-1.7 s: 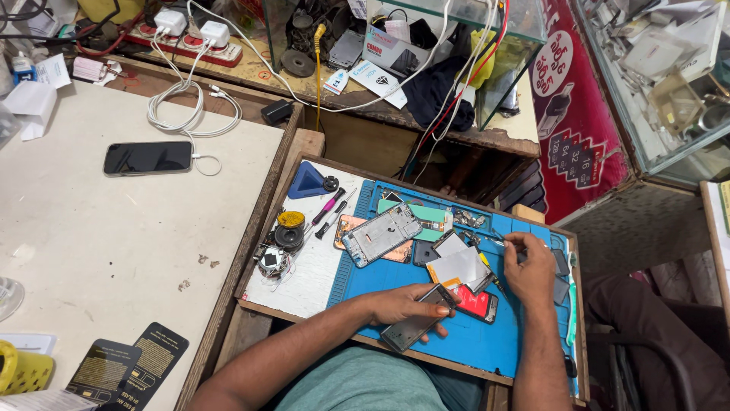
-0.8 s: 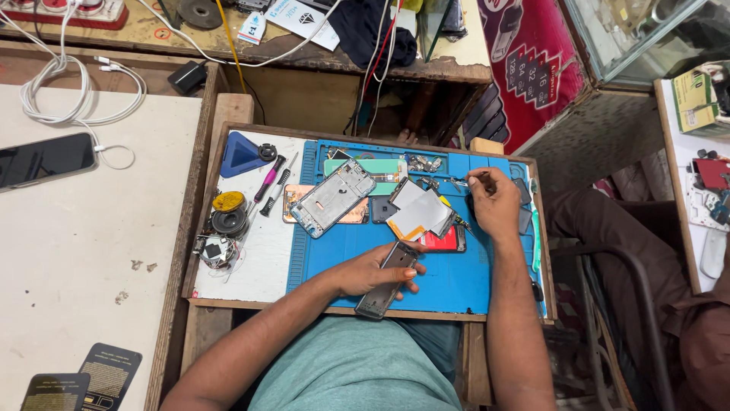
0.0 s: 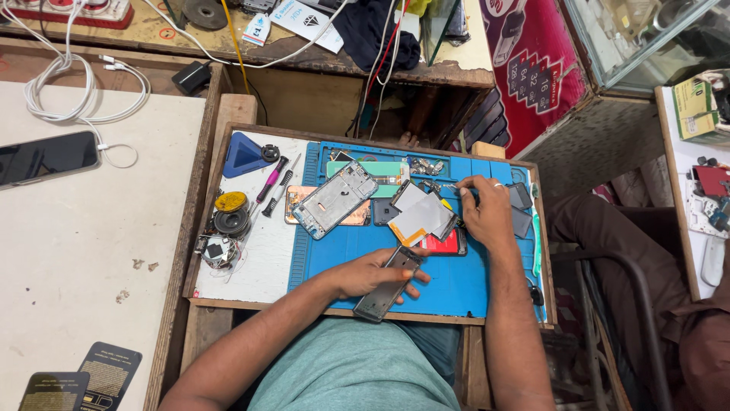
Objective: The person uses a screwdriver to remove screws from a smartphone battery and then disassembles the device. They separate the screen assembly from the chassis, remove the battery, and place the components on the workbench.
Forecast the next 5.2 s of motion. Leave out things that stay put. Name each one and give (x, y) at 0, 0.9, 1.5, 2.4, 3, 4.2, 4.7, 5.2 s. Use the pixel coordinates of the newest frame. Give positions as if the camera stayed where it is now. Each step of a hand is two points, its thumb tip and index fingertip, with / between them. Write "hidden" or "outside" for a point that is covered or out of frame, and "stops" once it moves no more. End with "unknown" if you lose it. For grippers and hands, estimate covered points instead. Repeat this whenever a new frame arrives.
black smartphone body with exposed metal plate: (388, 284) (365, 237) (378, 234) (387, 240) (400, 253) (406, 243) (407, 244) (403, 239)
small thin metal tool: (452, 185) (432, 229) (423, 245) (426, 224) (421, 226) (424, 210) (422, 208) (392, 245)
left hand: (411, 273)/(426, 254) (373, 221)/(377, 198) (370, 219)/(387, 205) (382, 270)/(378, 219) (401, 282)/(387, 235) (387, 276)/(384, 240) stops
right hand: (465, 189)/(462, 185) (428, 234)/(430, 221) (411, 251)/(427, 246) (422, 232)/(430, 207) (423, 229)/(427, 226) (427, 213)/(429, 209) (426, 208)/(429, 206) (399, 242)/(399, 239)

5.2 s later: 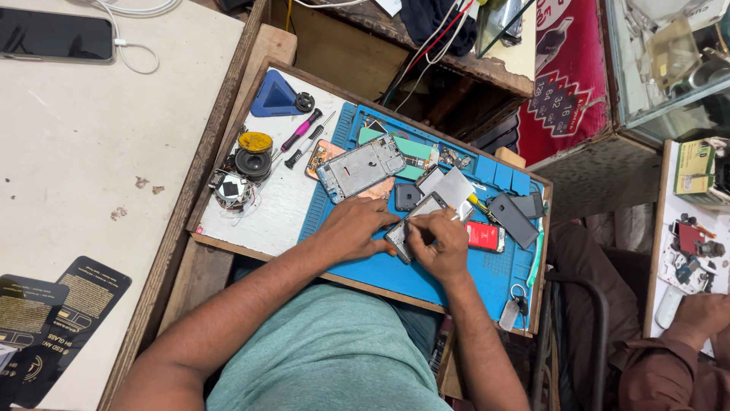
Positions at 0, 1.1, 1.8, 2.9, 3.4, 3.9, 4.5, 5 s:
black smartphone body with exposed metal plate: (415, 223) (432, 216) (432, 216) (428, 218) (436, 214) stops
small thin metal tool: (407, 225) (476, 204) (458, 205) (428, 181) (417, 244) (450, 231) (432, 233) (431, 234)
left hand: (394, 257)/(396, 221) (395, 251)/(395, 223) (396, 250)/(401, 214) (412, 258)/(428, 158) (411, 254)/(431, 162) (405, 238)/(428, 167) (390, 205)/(396, 187) (397, 219)/(408, 193)
right hand: (414, 224)/(415, 221) (487, 204)/(488, 204) (462, 207)/(467, 203) (432, 187)/(434, 183) (424, 248)/(425, 244) (454, 235)/(456, 231) (434, 237)/(438, 232) (432, 238)/(435, 234)

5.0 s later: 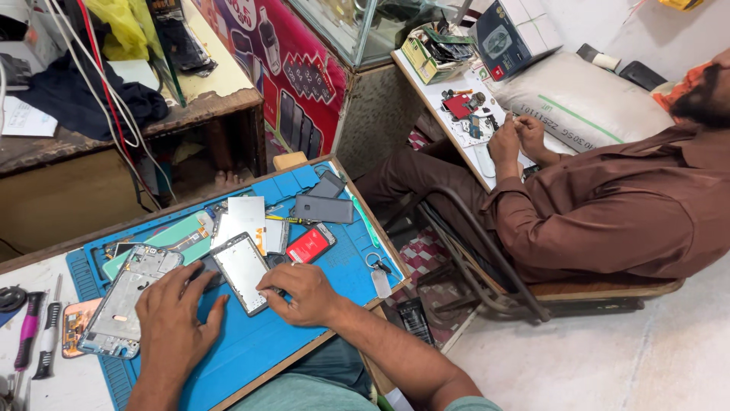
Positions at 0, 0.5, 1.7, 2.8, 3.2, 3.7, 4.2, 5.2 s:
black smartphone body with exposed metal plate: (244, 273) (238, 279) (237, 276) (232, 306) (222, 302) (223, 295) (218, 288) (216, 303)
small thin metal tool: (260, 290) (261, 286) (260, 306) (275, 276) (268, 264) (261, 248) (252, 236) (229, 281)
left hand: (226, 302)/(213, 274) (247, 323)/(230, 301) (230, 291)/(202, 252) (225, 334)/(206, 302) (242, 343)/(204, 301) (248, 337)/(201, 299) (249, 330)/(206, 298) (249, 333)/(210, 302)
right hand: (265, 292)/(263, 287) (267, 289)/(262, 282) (259, 314)/(263, 307) (279, 284)/(275, 277) (280, 267)/(270, 262) (267, 250)/(265, 229) (257, 233)/(259, 228) (234, 277)/(235, 272)

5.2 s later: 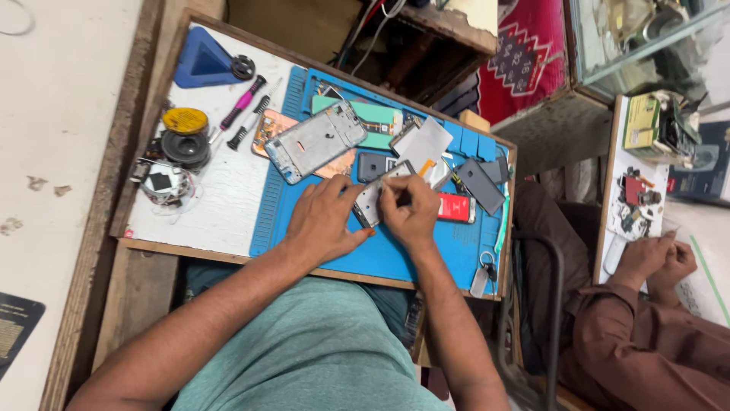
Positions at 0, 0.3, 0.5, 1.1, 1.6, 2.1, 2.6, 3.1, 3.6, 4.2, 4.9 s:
black smartphone body with exposed metal plate: (380, 195) (380, 199) (383, 196) (389, 186) (393, 187) (393, 187) (386, 196) (389, 196) (390, 196) (386, 195) (381, 197)
small thin metal tool: (382, 184) (396, 176) (411, 166) (370, 189) (360, 197) (360, 198) (419, 168) (428, 165) (430, 167) (400, 183) (388, 183)
left hand: (370, 235)/(362, 188) (371, 236)/(360, 185) (371, 236)/(361, 179) (370, 235)/(361, 168) (364, 235)/(360, 168) (363, 235)/(358, 167) (369, 237)/(359, 169) (368, 235)/(364, 184) (366, 233)/(363, 188) (373, 238)/(360, 162) (349, 207)/(367, 163)
right hand: (388, 184)/(393, 180) (400, 175)/(405, 174) (410, 166)/(415, 167) (377, 191)/(384, 191) (366, 198)/(373, 197) (369, 195)/(375, 194) (422, 166)/(428, 165) (434, 166)/(436, 164) (435, 166)/(438, 163) (404, 186)/(408, 184) (391, 192)/(392, 187)

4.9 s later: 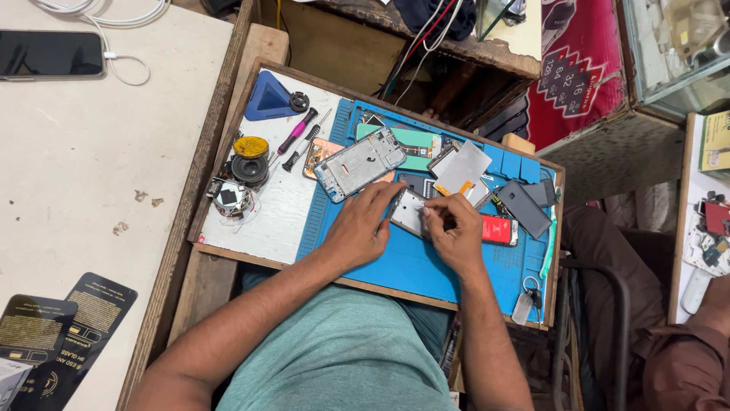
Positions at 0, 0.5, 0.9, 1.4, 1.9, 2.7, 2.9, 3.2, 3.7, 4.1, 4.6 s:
black smartphone body with exposed metal plate: (415, 215) (419, 222) (414, 223) (411, 223) (409, 223) (410, 225) (409, 220) (409, 225) (410, 225) (410, 227) (424, 230)
small thin metal tool: (423, 202) (430, 201) (422, 207) (416, 197) (411, 196) (413, 199) (402, 215) (415, 200) (416, 198) (417, 202) (461, 201)
left hand: (385, 224)/(402, 183) (388, 223)/(407, 189) (392, 241)/(410, 178) (393, 237)/(406, 165) (394, 236)/(404, 165) (394, 238)/(403, 170) (394, 239)/(405, 170) (393, 240)/(401, 168) (394, 240)/(402, 172) (393, 244)/(405, 177) (399, 256)/(420, 210)
right hand: (426, 211)/(427, 206) (436, 213)/(439, 204) (431, 214)/(430, 207) (421, 201)/(424, 192) (416, 199)/(421, 193) (415, 202)/(421, 198) (408, 214)/(413, 212) (416, 201)/(424, 200) (416, 202)/(424, 201) (422, 203)/(428, 203) (463, 198)/(468, 196)

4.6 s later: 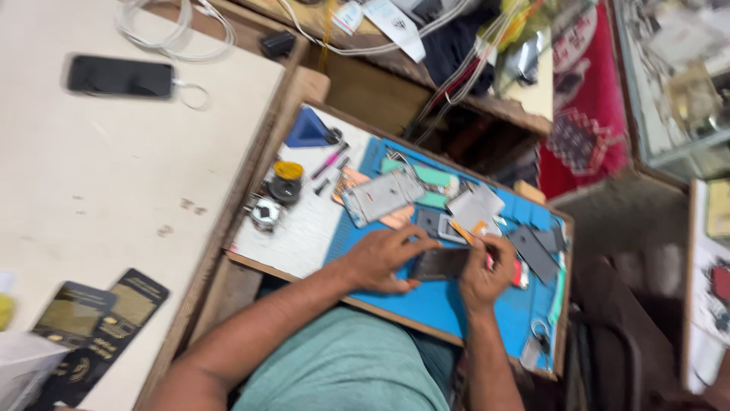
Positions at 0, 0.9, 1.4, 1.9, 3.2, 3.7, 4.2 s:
black smartphone body with exposed metal plate: (440, 264) (439, 243) stops
small thin metal tool: (476, 241) (422, 242) (414, 236) stops
left hand: (413, 287)/(437, 244) (417, 278)/(414, 211) (416, 276)/(400, 228) (415, 275)/(401, 226) (413, 276)/(405, 227) (413, 278)/(402, 230) (413, 278)/(401, 233)
right hand: (478, 238)/(482, 236) (428, 245)/(431, 235) (418, 239)/(420, 232) stops

